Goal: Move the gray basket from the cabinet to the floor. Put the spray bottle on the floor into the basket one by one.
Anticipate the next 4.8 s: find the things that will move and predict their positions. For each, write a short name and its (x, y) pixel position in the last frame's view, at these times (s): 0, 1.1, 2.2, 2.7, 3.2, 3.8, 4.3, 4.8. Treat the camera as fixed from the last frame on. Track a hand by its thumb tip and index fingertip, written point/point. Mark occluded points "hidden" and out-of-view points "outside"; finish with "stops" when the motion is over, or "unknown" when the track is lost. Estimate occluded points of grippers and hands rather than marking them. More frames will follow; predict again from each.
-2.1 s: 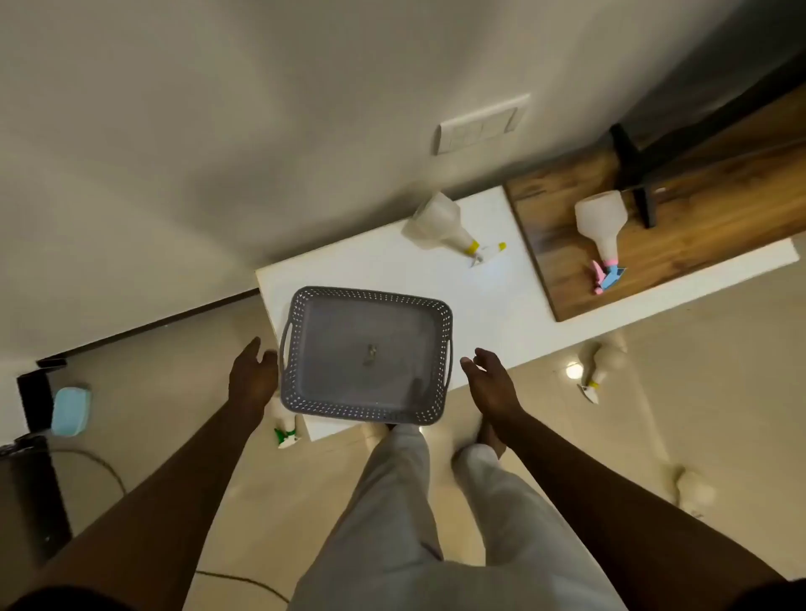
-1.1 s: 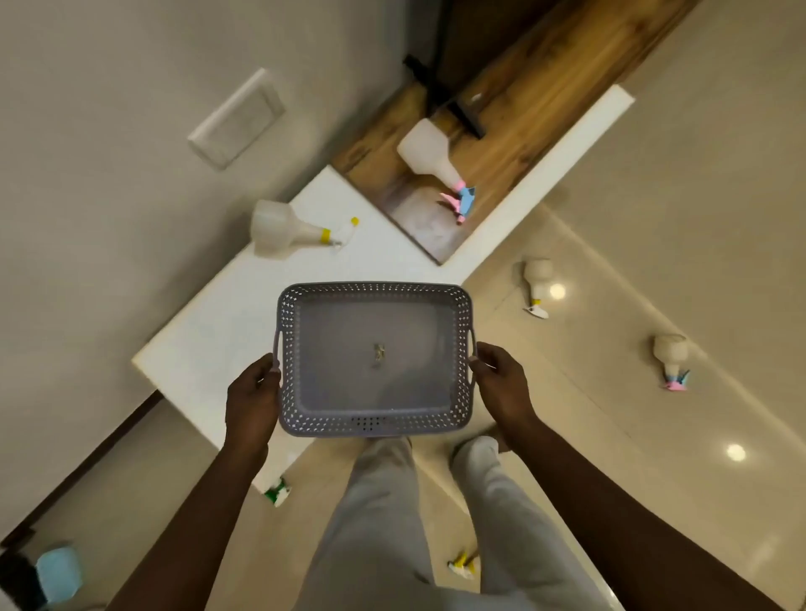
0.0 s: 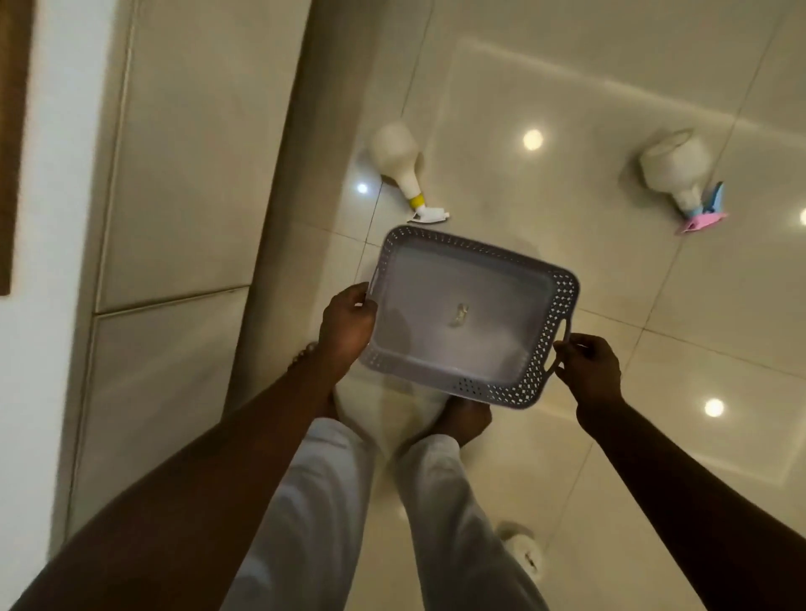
spray bottle with white head and yellow collar: (401, 161) (401, 157) (432, 277) (426, 269) stops
left hand: (370, 302)/(383, 292) (393, 137)/(359, 113) (415, 249)/(419, 271) (418, 258)/(412, 273) (406, 264)/(415, 268) (496, 342)/(514, 337) (673, 231)/(684, 227) (679, 184)/(640, 186)
right hand: (556, 343)/(564, 340) (452, 191)/(462, 174) (437, 259)/(447, 265) (432, 260)/(435, 268) (438, 258)/(440, 268) (571, 318)/(559, 321) (790, 214)/(779, 205) (719, 161)/(729, 141)

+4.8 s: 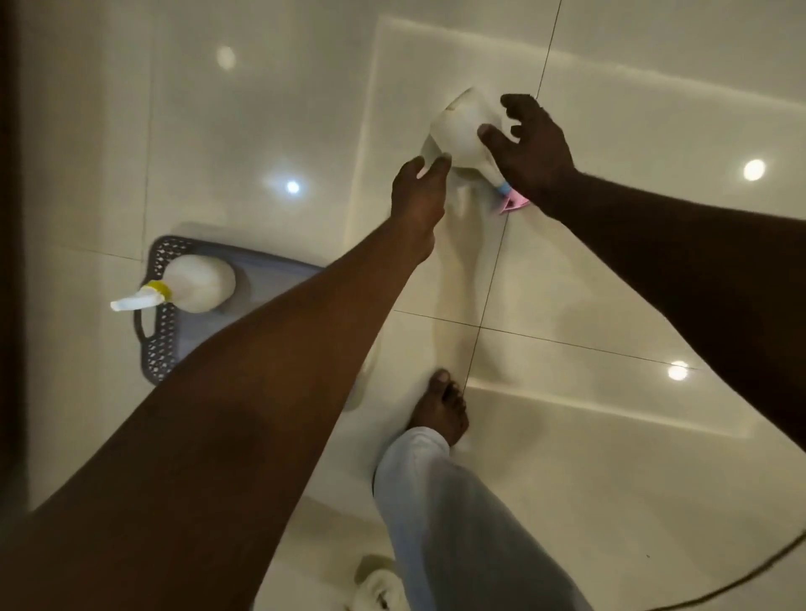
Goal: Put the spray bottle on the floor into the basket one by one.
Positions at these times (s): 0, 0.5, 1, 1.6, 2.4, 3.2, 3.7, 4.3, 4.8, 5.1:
spray bottle with pink head and blue trigger: (470, 136) (465, 146) (332, 305) (257, 307) (252, 288) stops
left hand: (449, 160)/(427, 165) (460, 145)/(436, 135) (298, 306)/(300, 289) (230, 323)/(239, 316) (214, 338)/(212, 332) outside outside unknown
right hand: (479, 127)/(502, 102) (471, 136)/(489, 119) (317, 278)/(347, 285) (253, 279)/(260, 304) (268, 286)/(282, 318) outside unknown

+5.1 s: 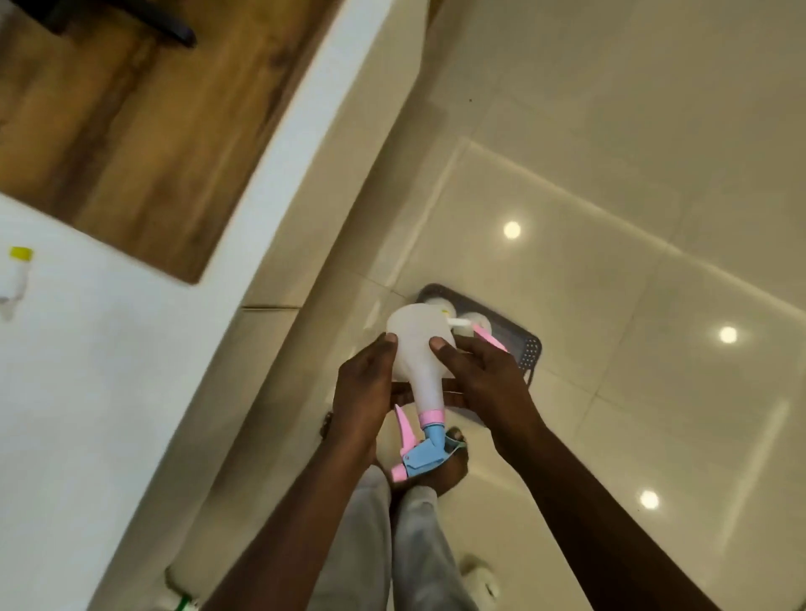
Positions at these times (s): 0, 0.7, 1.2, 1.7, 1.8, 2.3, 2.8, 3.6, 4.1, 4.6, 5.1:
spray bottle with white head and yellow nozzle: (13, 280) (13, 280) (13, 280) (13, 280) (13, 280) (13, 280) (13, 280) outside (251, 329) (454, 454) (456, 396)
left hand: (394, 342)/(400, 345) (416, 349)/(411, 363) (411, 352)/(412, 354) (372, 365)/(379, 370) (353, 371)/(361, 371) outside outside outside (115, 334)/(140, 306) (450, 449)/(445, 442) (453, 397)/(444, 394)
right hand: (436, 344)/(439, 341) (434, 351)/(438, 369) (431, 343)/(435, 357) (437, 395)/(431, 401) (420, 398)/(414, 404) (65, 433)/(80, 393) outside outside (161, 321)/(229, 298) (494, 456)/(482, 442) (476, 391)/(467, 397)

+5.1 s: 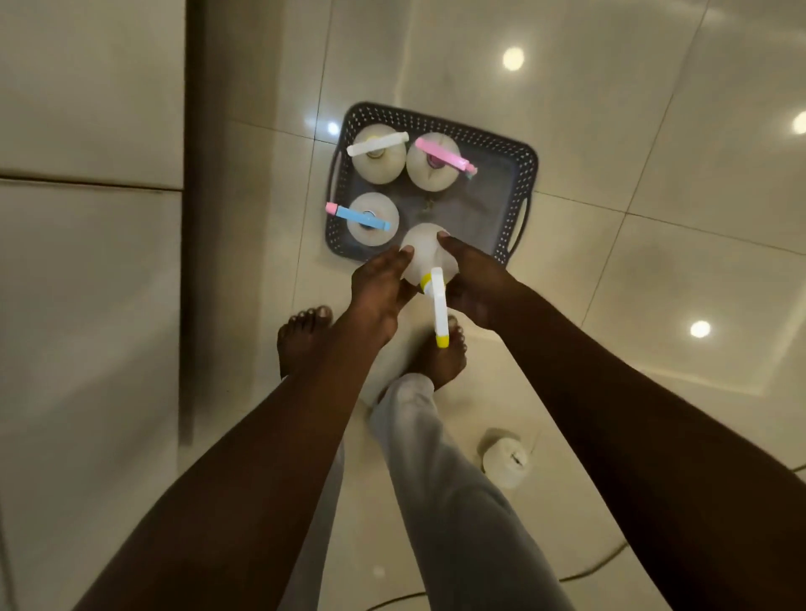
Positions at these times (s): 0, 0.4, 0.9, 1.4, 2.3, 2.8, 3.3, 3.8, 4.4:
spray bottle with white head and yellow nozzle: (429, 258) (429, 235) (425, 227) stops
spray bottle with yellow trigger and blue nozzle: (506, 462) (506, 462) (506, 462) (506, 462) (506, 462) (509, 473) (526, 499) (587, 531) (595, 348)
left hand: (412, 257)/(406, 257) (420, 237)/(415, 241) (414, 240)/(409, 243) (412, 365)/(417, 343) (518, 577)/(504, 540) (510, 487)/(490, 457) (537, 511)/(526, 483) (619, 515)/(569, 478) (574, 326)/(577, 350)
right hand: (441, 239)/(437, 254) (434, 213)/(431, 232) (444, 216)/(436, 235) (504, 372)/(493, 357) outside (537, 489)/(535, 473) (557, 513)/(554, 495) (656, 579)/(646, 530) (637, 348)/(633, 312)

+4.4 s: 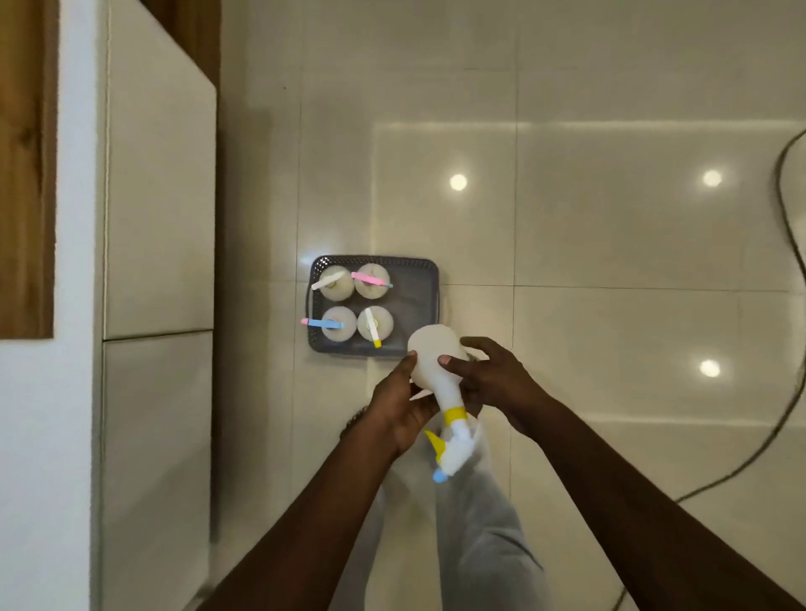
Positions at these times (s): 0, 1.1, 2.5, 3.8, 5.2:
spray bottle with yellow trigger and blue nozzle: (441, 367) (414, 292) (410, 286) stops
left hand: (421, 356)/(432, 370) (403, 292)/(415, 298) (334, 377)/(353, 368) outside outside
right hand: (439, 358)/(456, 344) (403, 282)/(419, 282) (363, 357)/(362, 368) outside outside/(197, 602)

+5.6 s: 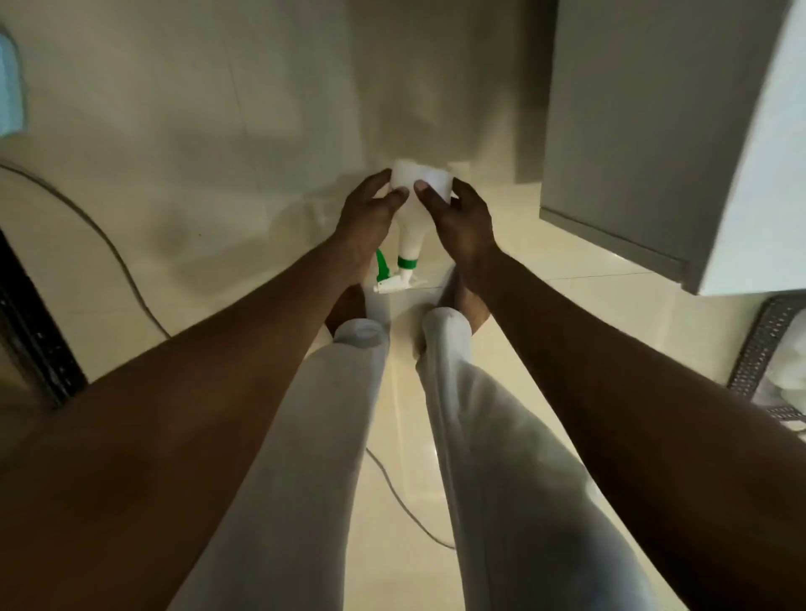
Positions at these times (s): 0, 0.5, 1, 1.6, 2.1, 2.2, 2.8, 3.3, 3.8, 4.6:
spray bottle with green trigger: (417, 208) (490, 344) outside outside outside outside outside outside (788, 415) outside
left hand: (403, 193)/(395, 176) (482, 297)/(443, 268) unknown
right hand: (418, 183)/(433, 182) (617, 290)/(538, 274) unknown

